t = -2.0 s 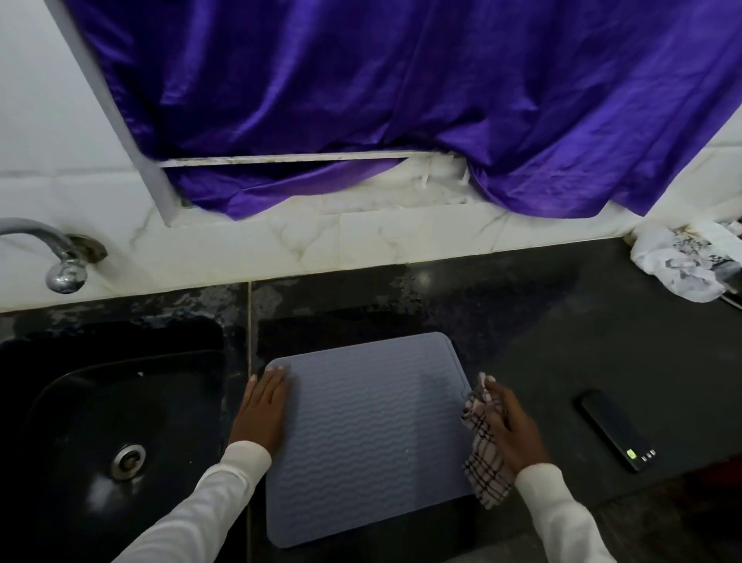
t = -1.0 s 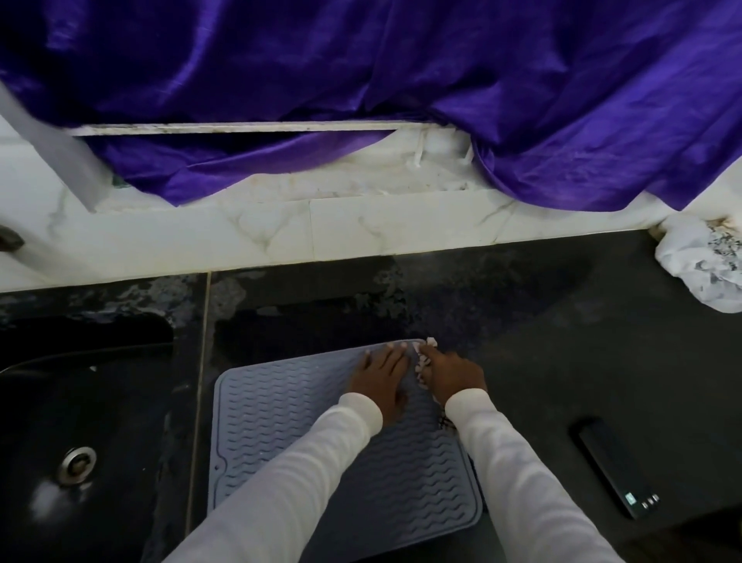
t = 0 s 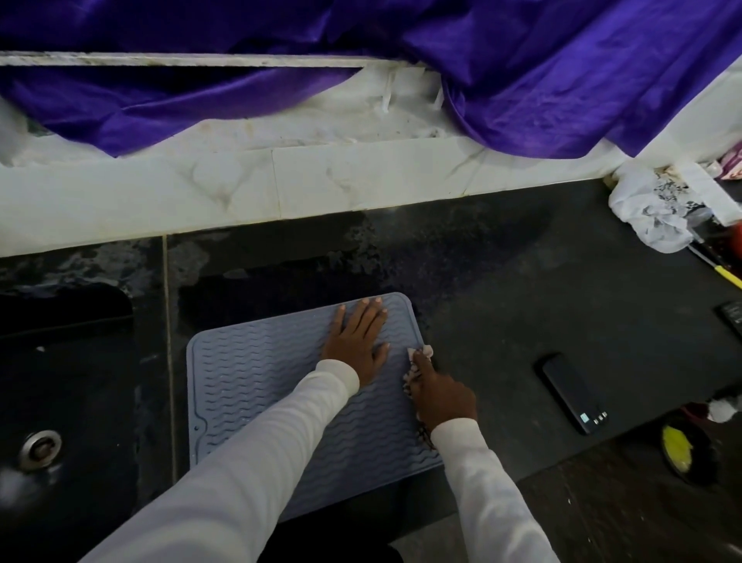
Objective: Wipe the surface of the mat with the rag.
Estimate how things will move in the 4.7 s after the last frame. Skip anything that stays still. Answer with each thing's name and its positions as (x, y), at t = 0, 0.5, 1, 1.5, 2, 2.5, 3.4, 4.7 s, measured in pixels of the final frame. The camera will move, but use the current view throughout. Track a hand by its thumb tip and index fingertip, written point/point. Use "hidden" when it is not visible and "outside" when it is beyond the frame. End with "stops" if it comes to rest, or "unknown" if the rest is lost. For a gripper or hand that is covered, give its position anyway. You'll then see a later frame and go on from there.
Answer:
plaid checkered rag: (416, 385) (437, 409) (445, 443) (446, 481) (425, 505) (351, 423) (197, 350) (205, 450)
left hand: (385, 343)/(380, 307) (385, 343)/(380, 308) (385, 344)/(380, 307) (384, 345)/(380, 310) (384, 345)/(381, 308) (256, 348)/(249, 320) (186, 368)/(183, 334) (185, 368)/(178, 333)
right hand: (417, 380)/(417, 347) (435, 406)/(430, 373) (438, 448)/(441, 406) (441, 482)/(451, 442) (418, 500)/(427, 457) (341, 391)/(335, 362) (182, 359)/(187, 328) (198, 458)/(202, 413)

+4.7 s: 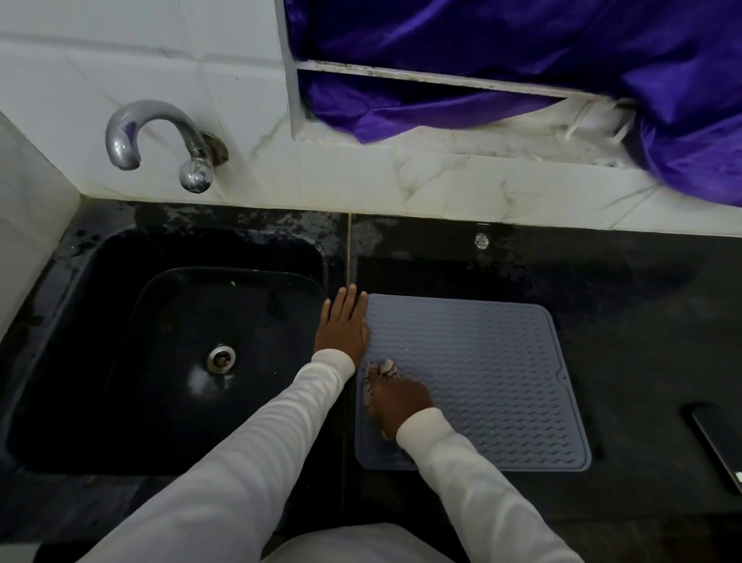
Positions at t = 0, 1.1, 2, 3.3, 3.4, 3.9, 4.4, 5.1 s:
plaid checkered rag: (376, 387) (378, 471) (467, 492) (639, 493) (590, 448) (406, 317) (527, 311) (581, 330)
right hand: (372, 391)/(374, 357) (374, 501)/(371, 445) (456, 494)/(439, 463) (601, 451)/(592, 428) (551, 408)/(542, 383) (387, 319)/(381, 296) (489, 310)/(500, 307) (564, 330)/(567, 298)

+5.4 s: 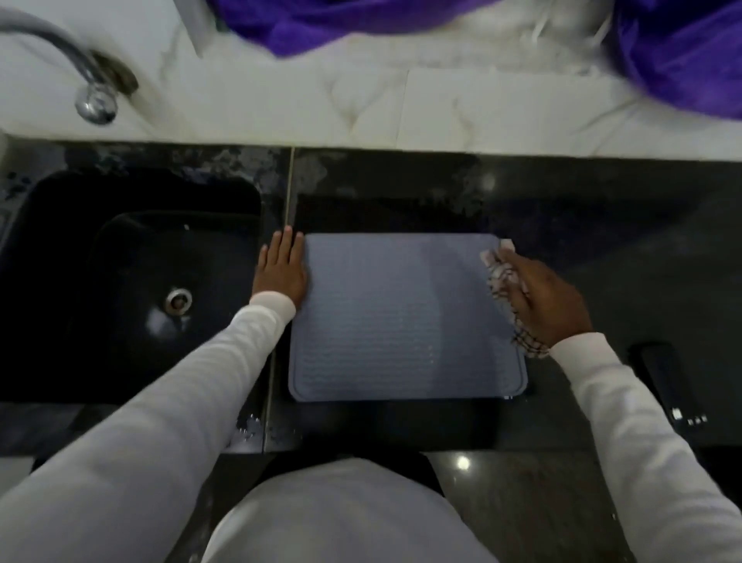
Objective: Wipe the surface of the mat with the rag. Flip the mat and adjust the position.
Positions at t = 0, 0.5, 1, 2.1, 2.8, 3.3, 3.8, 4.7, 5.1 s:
gray ribbed silicone mat: (406, 315) (406, 315) (406, 315) (411, 325) (408, 257) (393, 206) stops
plaid checkered rag: (510, 298) (327, 445) (361, 434) stops
left hand: (299, 262)/(294, 234) (295, 263)/(293, 236) (293, 263)/(291, 236) (306, 313)/(311, 275) (304, 245)/(293, 209) (301, 192)/(300, 161) (303, 205)/(293, 178) (292, 225)/(292, 201) (299, 277)/(295, 255)
right hand: (507, 278)/(504, 247) (346, 435)/(312, 435) (351, 427)/(338, 386) (506, 297)/(512, 263) (505, 235)/(509, 206) (479, 189)/(476, 164) (478, 205)/(482, 186) (488, 217)/(494, 203) (487, 278)/(489, 271)

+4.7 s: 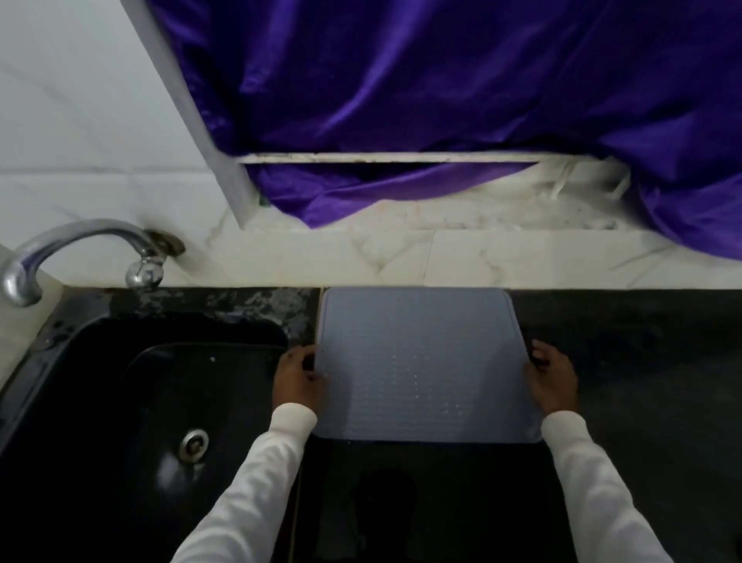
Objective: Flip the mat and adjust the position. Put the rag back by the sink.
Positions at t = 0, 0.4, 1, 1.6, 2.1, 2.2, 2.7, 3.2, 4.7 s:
gray ribbed silicone mat: (424, 362) (422, 364) (424, 368) (426, 375) (424, 379) (424, 379) (424, 379) (424, 379) hidden
plaid checkered rag: outside outside outside outside outside outside outside (230, 521) outside
left hand: (318, 378)/(319, 353) (323, 440)/(320, 413) (329, 435)/(321, 411) (323, 467)/(317, 433) outside outside outside outside/(194, 527) outside
right hand: (527, 366)/(532, 348) (536, 440)/(538, 431) (542, 434)/(539, 421) (535, 451)/(536, 432) outside outside outside (283, 496)/(258, 468) outside

